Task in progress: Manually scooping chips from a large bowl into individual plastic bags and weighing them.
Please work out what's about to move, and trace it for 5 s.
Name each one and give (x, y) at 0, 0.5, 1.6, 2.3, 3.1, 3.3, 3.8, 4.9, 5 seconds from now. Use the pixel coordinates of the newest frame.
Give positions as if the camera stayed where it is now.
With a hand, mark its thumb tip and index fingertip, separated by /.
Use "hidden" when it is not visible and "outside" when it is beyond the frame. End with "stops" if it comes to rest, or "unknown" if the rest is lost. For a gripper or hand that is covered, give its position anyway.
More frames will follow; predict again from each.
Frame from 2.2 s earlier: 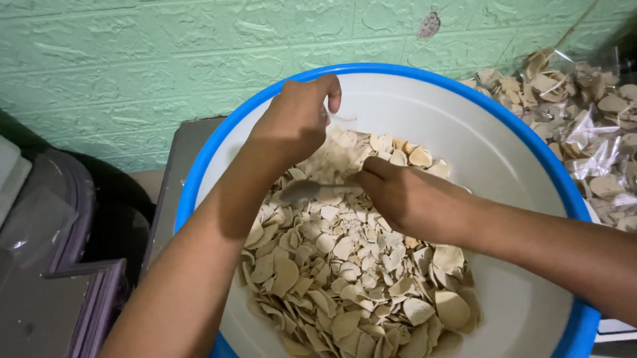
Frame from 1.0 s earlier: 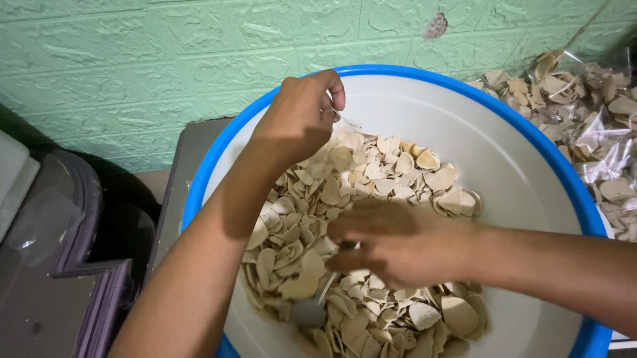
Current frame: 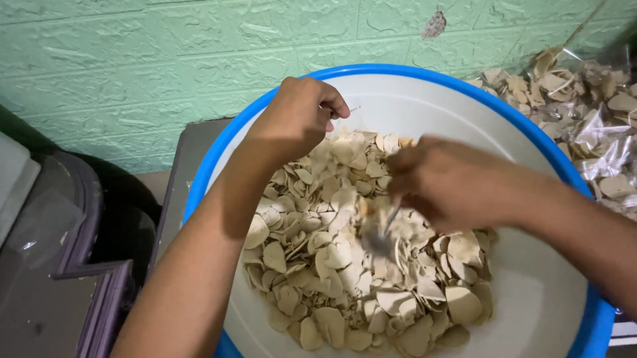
metal spoon: (389, 221) (432, 151) (397, 186) (400, 208) (403, 156) (391, 163) (406, 198) (376, 248) (377, 246)
clear plastic bag of chips: (333, 154) (336, 153) (343, 158) (344, 162) (347, 170) (350, 172) (345, 166) stops
left hand: (310, 115)/(345, 120) (316, 114)/(347, 112) (326, 133)/(346, 123) (331, 134)/(354, 125) (343, 149)/(370, 144) (348, 149)/(376, 143) (336, 143)/(351, 138) (330, 145)/(342, 132) (329, 145)/(342, 132)
right hand: (405, 200)/(398, 210) (482, 135)/(464, 146) (418, 171)/(417, 174) (413, 192)/(420, 198) (422, 158)/(438, 163) (412, 160)/(432, 173) (421, 187)/(431, 189) (387, 242)/(386, 236) (387, 241)/(387, 236)

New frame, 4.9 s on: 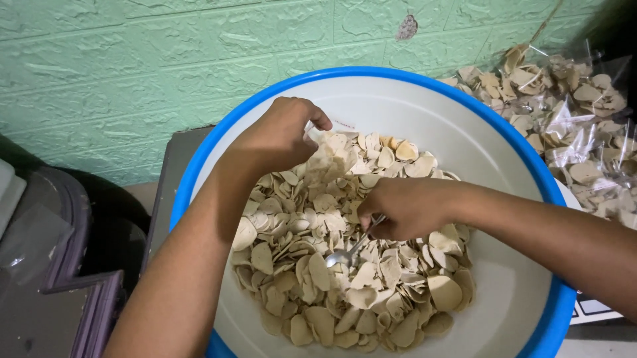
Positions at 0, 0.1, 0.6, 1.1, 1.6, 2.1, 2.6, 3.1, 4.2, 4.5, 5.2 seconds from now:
metal spoon: (360, 242) (360, 240) (356, 235) (368, 161) (364, 171) (379, 186) (372, 192) (378, 199) (370, 209) (373, 183) (366, 170)
left hand: (310, 145)/(321, 132) (309, 145)/(321, 132) (309, 147)/(324, 134) (312, 141)/(333, 134) (313, 141)/(336, 138) (311, 144)/(327, 135) (311, 144)/(327, 134) (312, 144)/(327, 135) (312, 145)/(329, 137) (310, 151)/(334, 145) (317, 149)/(345, 144)
right hand: (370, 235)/(369, 230) (369, 234)/(370, 230) (367, 228)/(363, 229) (385, 161)/(399, 162) (387, 165)/(404, 172) (397, 180)/(405, 182) (388, 181)/(390, 182) (395, 190)/(398, 187) (378, 199)/(388, 201) (386, 179)/(401, 183) (381, 162)/(407, 170)

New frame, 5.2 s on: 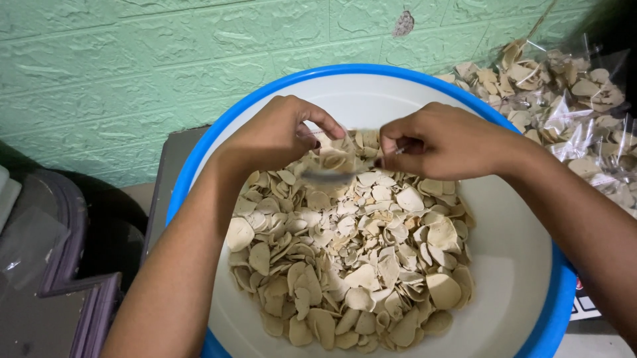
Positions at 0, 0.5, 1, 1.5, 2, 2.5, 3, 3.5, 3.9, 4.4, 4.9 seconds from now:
metal spoon: (362, 169) (374, 209) (370, 227) (353, 240) (354, 209) (353, 163) (353, 169) (374, 113) (371, 119) (438, 45) (387, 93)
clear plastic bag of chips: (326, 163) (324, 162) (324, 162) (324, 163) (326, 163) (331, 163) (336, 151) (361, 139) (356, 122) (347, 104) (333, 81)
left hand: (313, 149)/(341, 143) (309, 143)/(328, 138) (306, 145)/(326, 138) (307, 144)/(326, 137) (308, 146)/(330, 139) (324, 151)/(353, 143) (322, 135)/(342, 98) (361, 163)/(340, 69) (379, 161)/(374, 109) (365, 154)/(342, 97) (355, 124)/(334, 68)
right hand: (378, 161)/(404, 168) (389, 200)/(399, 201) (383, 215)/(389, 216) (361, 238)/(366, 228) (369, 201)/(379, 201) (375, 161)/(397, 170) (381, 151)/(363, 142) (396, 98)/(390, 98) (388, 97)/(393, 92) (437, 50)/(454, 42) (414, 96)/(407, 100)

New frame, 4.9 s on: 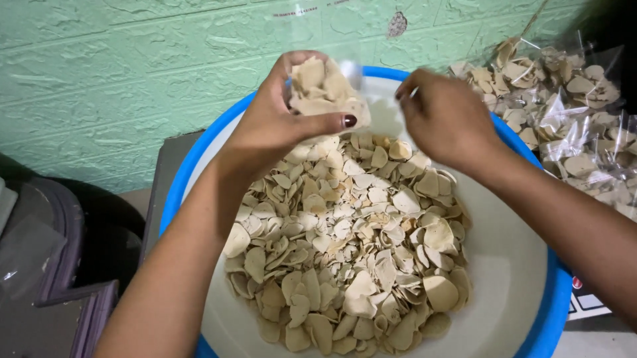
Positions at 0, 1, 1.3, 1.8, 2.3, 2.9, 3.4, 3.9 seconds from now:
metal spoon: (380, 94) (353, 201) (359, 213) (357, 212) (372, 141) (372, 95) (409, 29) (377, 51)
clear plastic bag of chips: (323, 85) (325, 94) (325, 98) (319, 105) (320, 139) (329, 149) (312, 87) (357, 115)
left hand: (345, 127)/(324, 71) (347, 123)/(332, 78) (347, 131)/(332, 83) (339, 138)/(324, 81) (310, 181)/(317, 117) (306, 192)/(333, 118) (324, 120)/(304, 45) (378, 153)/(360, 75)
right hand: (407, 97)/(401, 101) (384, 188)/(384, 198) (380, 197)/(382, 212) (365, 202)/(369, 213) (391, 127)/(413, 141) (391, 93)/(414, 92) (430, 43)/(438, 60) (378, 107)/(371, 86)

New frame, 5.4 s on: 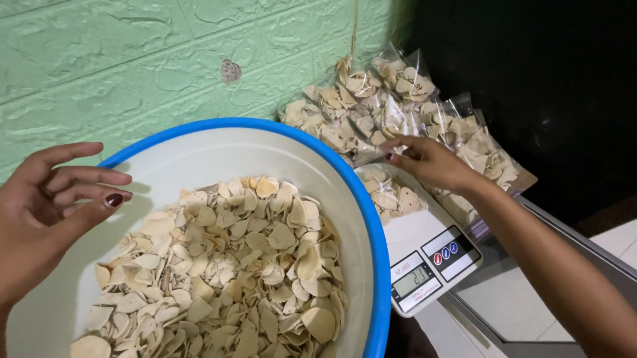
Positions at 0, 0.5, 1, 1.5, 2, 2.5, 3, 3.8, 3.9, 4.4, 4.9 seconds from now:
metal spoon: (386, 152) (410, 104) (429, 107) (396, 150) (435, 44) (402, 31) (379, 63) (290, 207) (286, 210) (298, 196) (293, 196)
clear plastic bag of chips: (388, 192) (388, 193) (388, 193) (384, 192) (401, 93) (379, 74) (365, 91) hidden hidden hidden hidden
left hand: (112, 200)/(97, 149) (111, 201)/(96, 150) (110, 201)/(97, 150) (108, 203)/(94, 153) (104, 205)/(91, 154) (97, 210)/(88, 160) (101, 211)/(93, 164) (3, 186)/outside outside outside outside
right hand: (392, 158)/(381, 151) (429, 123)/(416, 128) (435, 125)/(433, 131) (391, 170)/(394, 179) (429, 66)/(422, 71) (393, 44)/(392, 52) (375, 73)/(381, 80) (307, 202)/(307, 210) (305, 211)/(304, 213) (318, 196)/(318, 200) (314, 196)/(313, 203)

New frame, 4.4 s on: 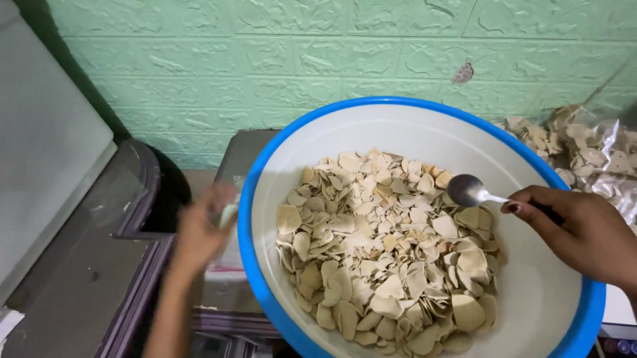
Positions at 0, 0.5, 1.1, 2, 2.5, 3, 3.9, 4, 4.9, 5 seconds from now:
metal spoon: (493, 198) (497, 194) (494, 194) (468, 81) (459, 93) (430, 132) (417, 147) (411, 157) (450, 172) (450, 186)
empty clear plastic bag: hidden hidden (220, 190) (410, 115) (419, 136) (406, 155) (402, 166) (406, 168) (373, 142) (374, 140)
left hand: (237, 211)/(236, 193) (244, 236)/(244, 245) (195, 209)/(198, 206) (411, 125)/(388, 69) (389, 145)/(407, 110) (390, 162)/(412, 123) (383, 191)/(404, 145) (390, 192)/(406, 153) (369, 174)/(374, 120) (369, 174)/(380, 117)
right hand: (518, 207)/(509, 212) (524, 203)/(511, 210) (520, 203)/(508, 208) (447, 109)/(447, 108) (446, 112)/(447, 123) (423, 143)/(434, 135) (423, 185)/(410, 132) (418, 194)/(403, 143) (471, 163)/(473, 168) (472, 175)/(465, 183)

